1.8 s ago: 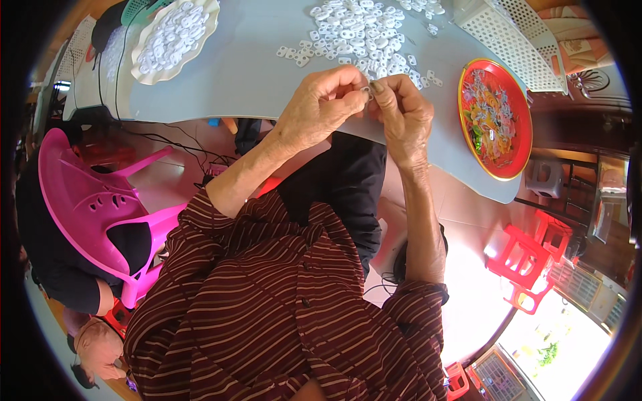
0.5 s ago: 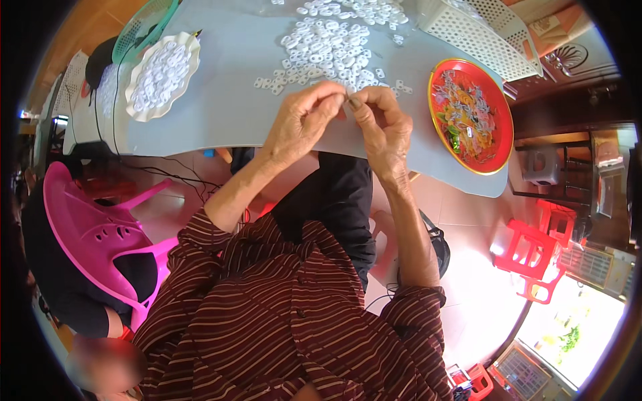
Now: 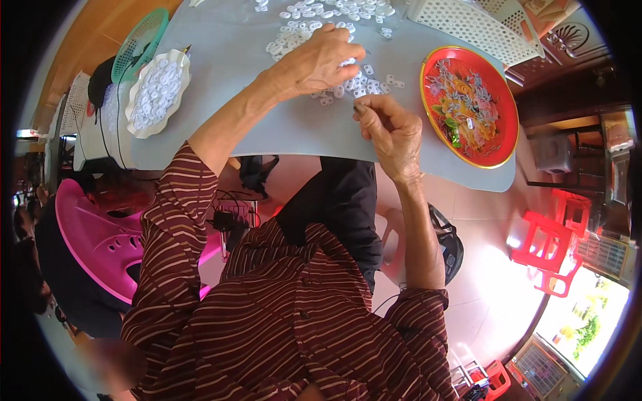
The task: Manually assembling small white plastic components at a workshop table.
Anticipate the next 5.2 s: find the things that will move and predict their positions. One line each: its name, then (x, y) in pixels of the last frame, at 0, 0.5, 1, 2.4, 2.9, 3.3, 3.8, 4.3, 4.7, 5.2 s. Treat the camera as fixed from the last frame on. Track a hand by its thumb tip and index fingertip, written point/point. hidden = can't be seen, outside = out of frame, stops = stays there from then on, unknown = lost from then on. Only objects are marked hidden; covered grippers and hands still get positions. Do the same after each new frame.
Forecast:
small white plastic piece: (356, 108) (361, 96) (350, 104) (341, 110) (346, 112) (348, 108) hidden hidden hidden hidden
white two-hole plastic cover: hidden (352, 73) (351, 88) (343, 105) (346, 110) (349, 107) hidden hidden hidden hidden
left hand: (351, 70)/(353, 60) (352, 74)/(348, 71) (341, 85)/(345, 86) (336, 95)/(331, 105) (340, 99)/(335, 106) (340, 95)/(337, 111) (327, 85)/(335, 98) (328, 94)/(334, 102) (330, 94)/(335, 99) (359, 62)/(363, 56)
right hand: (359, 109)/(357, 106) (361, 98)/(358, 93) (353, 106)/(361, 87) (335, 122)/(346, 98) (343, 120)/(349, 107) (346, 114)/(352, 104) outside (385, 67)/(389, 65) stops

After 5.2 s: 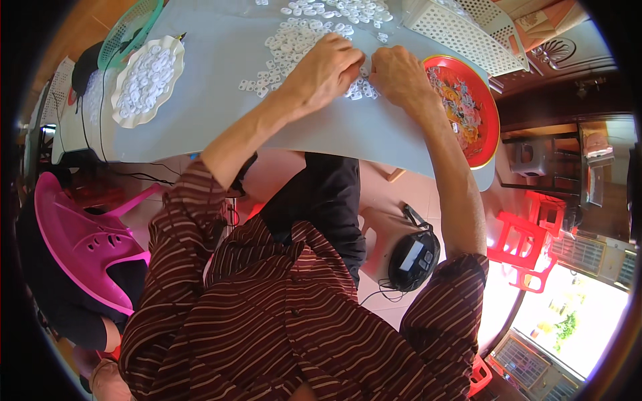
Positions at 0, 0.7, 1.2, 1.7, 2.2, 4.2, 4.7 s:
small white plastic piece: hidden hidden (352, 82) (343, 92) (349, 91) (345, 95) (332, 94)
left hand: (356, 64)/(361, 59) (358, 75)/(363, 72) (346, 79)/(344, 84) (336, 92)/(340, 95) (342, 94)/(344, 98) (336, 100)/(343, 99) (302, 58)/(299, 56)
right hand: (382, 67)/(382, 68) (363, 106)/(363, 101) (370, 87)/(374, 76) (351, 89)/(357, 80) (355, 89)/(363, 78) (345, 93)/(345, 95) (339, 98)/(337, 95)

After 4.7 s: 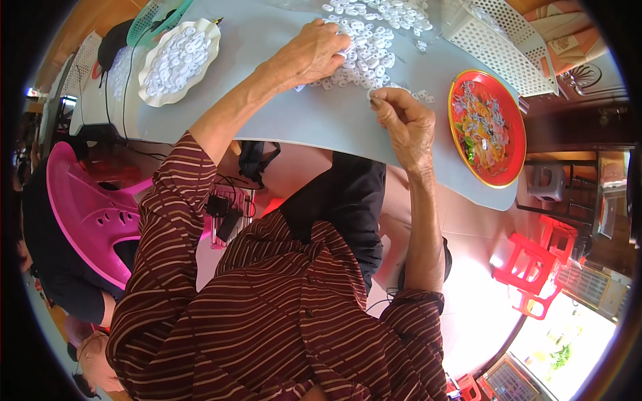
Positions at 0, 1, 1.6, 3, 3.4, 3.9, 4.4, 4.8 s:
small white plastic piece: (370, 96) (393, 94) (392, 92) (383, 97) (382, 101) (388, 95) (386, 100) (381, 102)
left hand: (342, 57)/(338, 54) (376, 90)/(373, 93) (380, 76)/(377, 90) (380, 84)/(373, 92) (378, 90)/(369, 95) stops
right hand: (377, 101)/(375, 98) (401, 91)/(393, 92) (395, 95)/(391, 91) (369, 104)/(386, 83) (368, 109)/(383, 93) (382, 107)/(394, 86) (381, 111)/(389, 92) (368, 110)/(383, 92)

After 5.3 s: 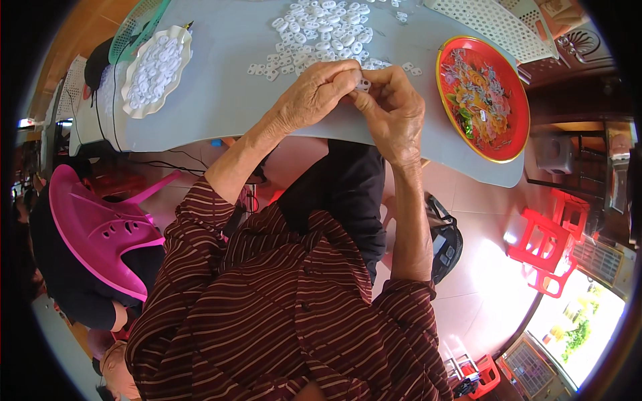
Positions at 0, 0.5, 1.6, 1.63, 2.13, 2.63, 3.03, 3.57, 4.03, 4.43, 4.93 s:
left hand: (356, 75)/(344, 83) (360, 69)/(348, 83) (340, 73)/(336, 100) (341, 74)/(337, 101) (332, 54)/(335, 61) (349, 51)/(357, 45) (333, 72)/(341, 65) (328, 74)/(323, 69) (323, 72)/(325, 63) (349, 77)/(359, 60) (361, 71)/(362, 68)
right hand: (350, 94)/(364, 81) (357, 88)/(366, 79) (377, 45)/(379, 44) (377, 45)/(379, 44) (385, 69)/(390, 69) (384, 80)/(377, 70) (393, 79)/(389, 68) (381, 86)/(379, 75) (385, 81)/(379, 71) (381, 73)/(376, 67) (378, 65)/(373, 66)

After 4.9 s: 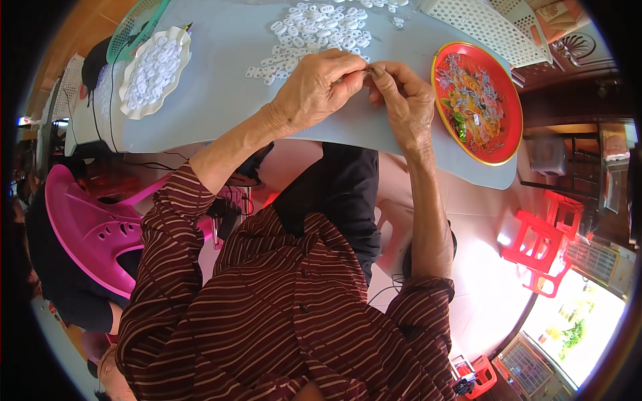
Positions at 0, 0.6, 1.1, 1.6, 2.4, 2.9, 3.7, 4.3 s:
thin metal pin: (367, 68) (372, 65) (394, 63) (389, 64) (380, 69) (375, 69) hidden hidden
left hand: (357, 76)/(358, 73) (364, 62)/(359, 74) (387, 44)/(382, 47) (383, 40)/(375, 39) (262, 80)/(261, 74) (275, 78)/(278, 71) (345, 50)/(353, 30) (357, 60)/(360, 52)
right hand: (374, 70)/(369, 71) (381, 67)/(375, 66) (401, 65)/(395, 68) (395, 69)/(390, 70) (382, 71)/(382, 80) (377, 72)/(378, 79) (342, 66)/(338, 66) (365, 60)/(360, 71)

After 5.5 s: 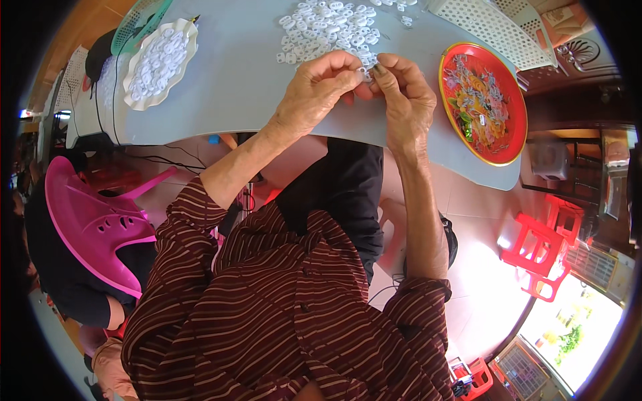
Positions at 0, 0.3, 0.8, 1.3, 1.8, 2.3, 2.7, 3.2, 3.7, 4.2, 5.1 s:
small white plastic piece: (366, 73) (368, 76) (370, 77) (366, 79) (368, 85) (368, 86) (372, 74) (369, 85) (371, 84) (367, 79) (360, 83)
left hand: (360, 74)/(365, 77) (360, 79)/(364, 82) (362, 81)/(359, 88) (360, 81)/(359, 89) (363, 85)/(362, 95) (359, 84)/(363, 93) (358, 89)/(364, 96) (363, 87)/(365, 97) (362, 87)/(365, 93) (362, 79)/(362, 87) (348, 34)/(354, 30)
right hand: (379, 68)/(379, 61) (379, 68)/(381, 60) (379, 69)/(382, 63) (374, 71)/(372, 69) (372, 74)/(370, 79) (374, 74)/(366, 68) (373, 77)/(369, 68) (374, 77)/(375, 88) (378, 77)/(376, 86) (371, 79)/(370, 81) (361, 83)/(361, 84)

